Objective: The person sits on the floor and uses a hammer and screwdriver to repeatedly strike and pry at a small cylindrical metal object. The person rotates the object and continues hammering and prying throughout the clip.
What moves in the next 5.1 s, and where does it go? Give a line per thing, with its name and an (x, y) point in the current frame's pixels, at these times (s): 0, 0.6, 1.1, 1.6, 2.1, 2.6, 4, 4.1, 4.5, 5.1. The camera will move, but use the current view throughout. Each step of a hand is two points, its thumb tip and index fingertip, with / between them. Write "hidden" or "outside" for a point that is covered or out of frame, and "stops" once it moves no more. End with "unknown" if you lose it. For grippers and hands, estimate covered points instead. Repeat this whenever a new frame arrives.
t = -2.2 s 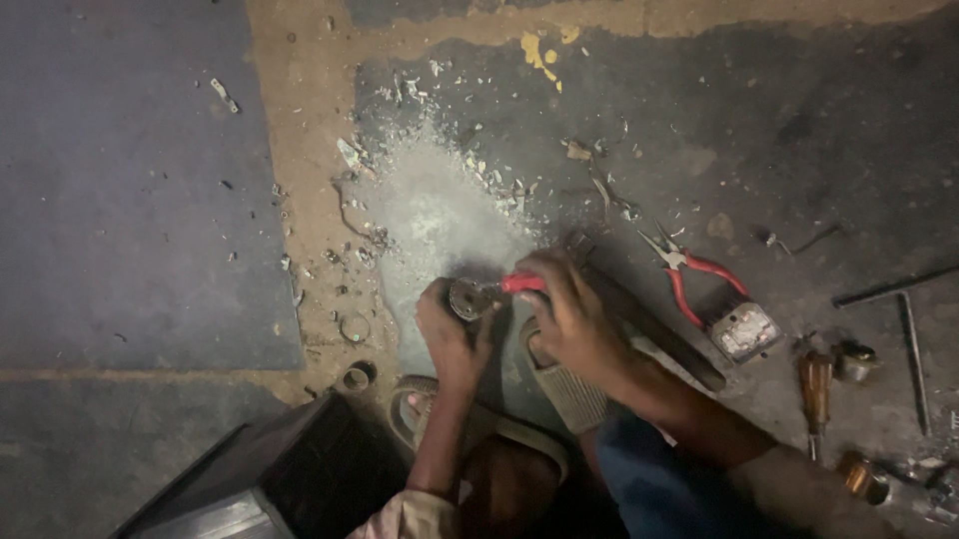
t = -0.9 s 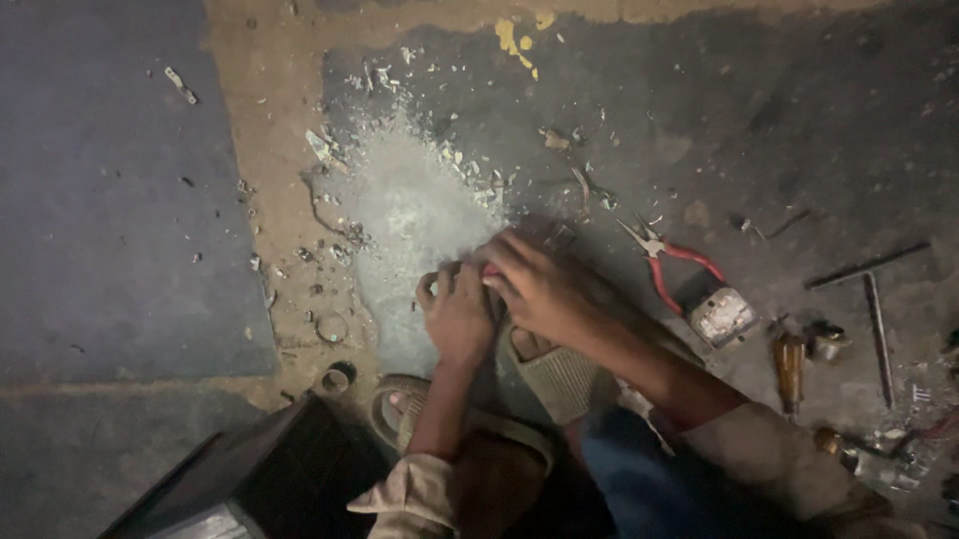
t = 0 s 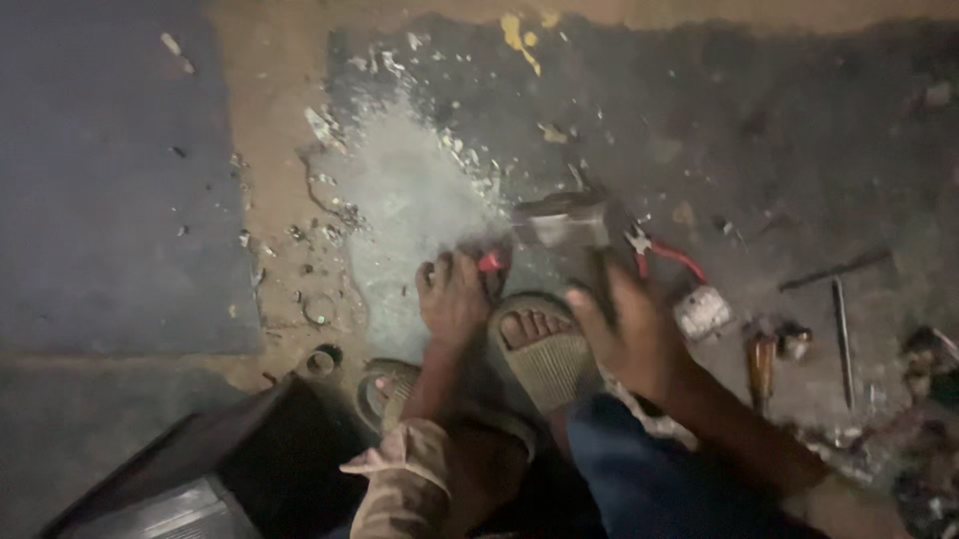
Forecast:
small cylindrical metal motor: (454, 269) hidden hidden hidden (441, 270) (454, 256) (450, 290) (449, 291) (429, 291) (447, 296)
red-handled screwdriver: (485, 262) (492, 261) (484, 256) (482, 254) (472, 261) (485, 245) (504, 261) (505, 259) (515, 267) (510, 284)
hammer: (584, 258) (568, 279) (572, 265) (570, 263) (626, 330) stops
left hand: (491, 266)/(469, 251) (492, 260)/(471, 244) (489, 257)/(468, 248) (484, 258)/(463, 244) (483, 277)/(466, 250) (486, 261)/(453, 229) (486, 293)/(439, 273) (484, 293)/(439, 273) (468, 304)/(413, 271) (484, 309)/(431, 267)
right hand: (572, 295)/(581, 273) (558, 306)/(577, 286) (568, 286)/(589, 290) (564, 293)/(587, 278) (474, 276)/(476, 246) (469, 237)/(476, 212) (500, 271)/(504, 256) (501, 272)/(511, 260) (515, 284)/(524, 267) (507, 296)/(513, 280)

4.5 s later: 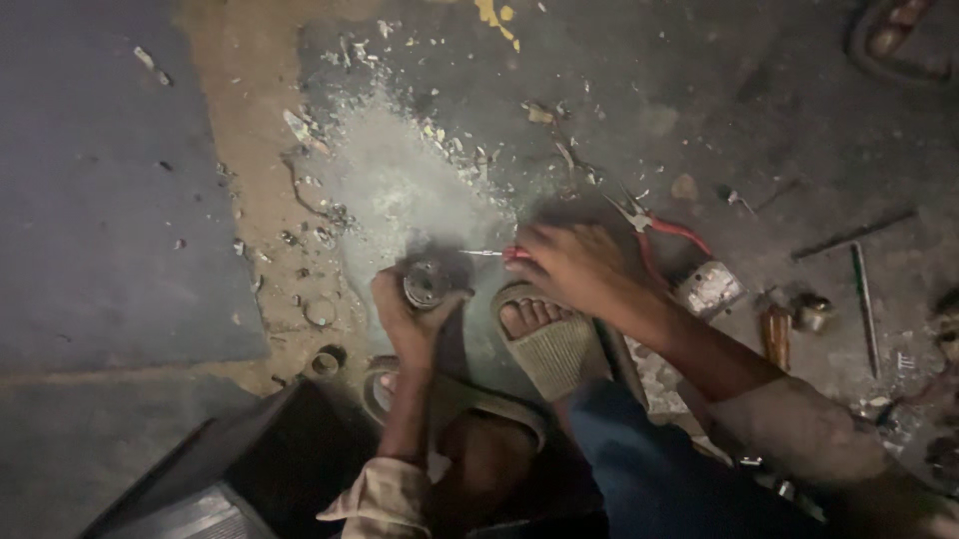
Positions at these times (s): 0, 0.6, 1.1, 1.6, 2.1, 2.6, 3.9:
small cylindrical metal motor: (427, 283) (446, 287) (453, 285) (445, 275) (447, 265) (434, 259) (424, 262)
red-handled screwdriver: (511, 253) (506, 271) (494, 266) (478, 254) (459, 252) (440, 250) (467, 258)
hammer: (614, 337) (614, 337) (614, 337) (614, 337) (614, 337) (614, 337) (544, 277)
left hand: (468, 294)/(410, 264) (485, 298)/(427, 259) (487, 289)/(435, 265) (484, 282)/(422, 257) (471, 278)/(426, 239) (471, 268)/(452, 243) (478, 254)/(455, 251)
right hand: (512, 271)/(520, 253) (505, 284)/(510, 267) (491, 279)/(497, 256) (479, 265)/(489, 252) (455, 253)/(462, 242) (434, 256)/(449, 234) (541, 287)/(550, 267)

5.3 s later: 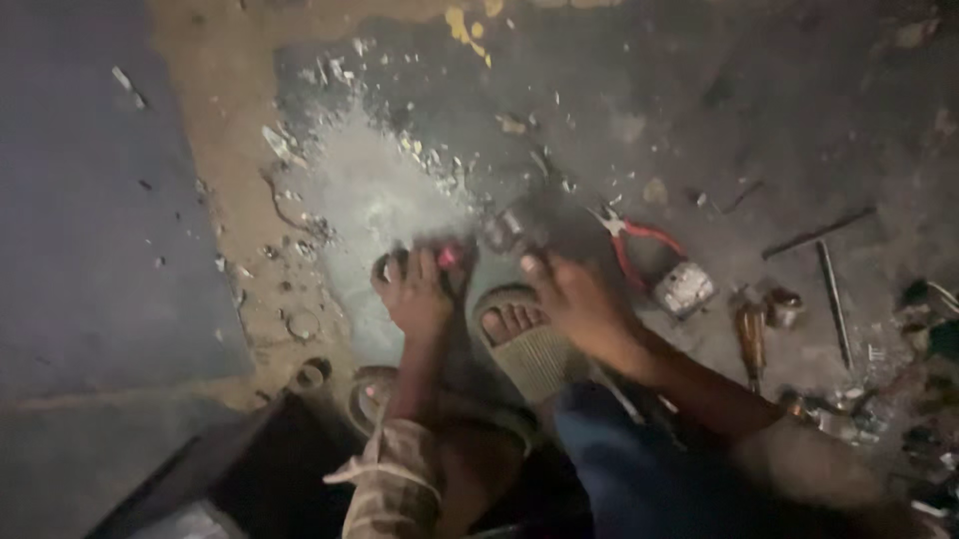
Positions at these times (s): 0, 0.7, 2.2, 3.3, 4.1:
small cylindrical metal motor: (399, 268) (397, 281) (453, 330) (461, 338) (452, 339)
red-handled screwdriver: (445, 259) (473, 244) (534, 215) stops
hammer: (527, 259) hidden (557, 294) stops
red-handled pliers: (628, 237) (628, 237) (527, 329) (535, 326) (519, 347)
left hand: (463, 260)/(431, 250) (454, 277)/(400, 248) (475, 343)/(433, 301) (483, 344)/(441, 308) (493, 350)/(436, 308)
right hand: (530, 263)/(535, 272) (483, 236)/(480, 231) (536, 353)/(530, 308) (513, 353)/(503, 305) (507, 357)/(502, 353)

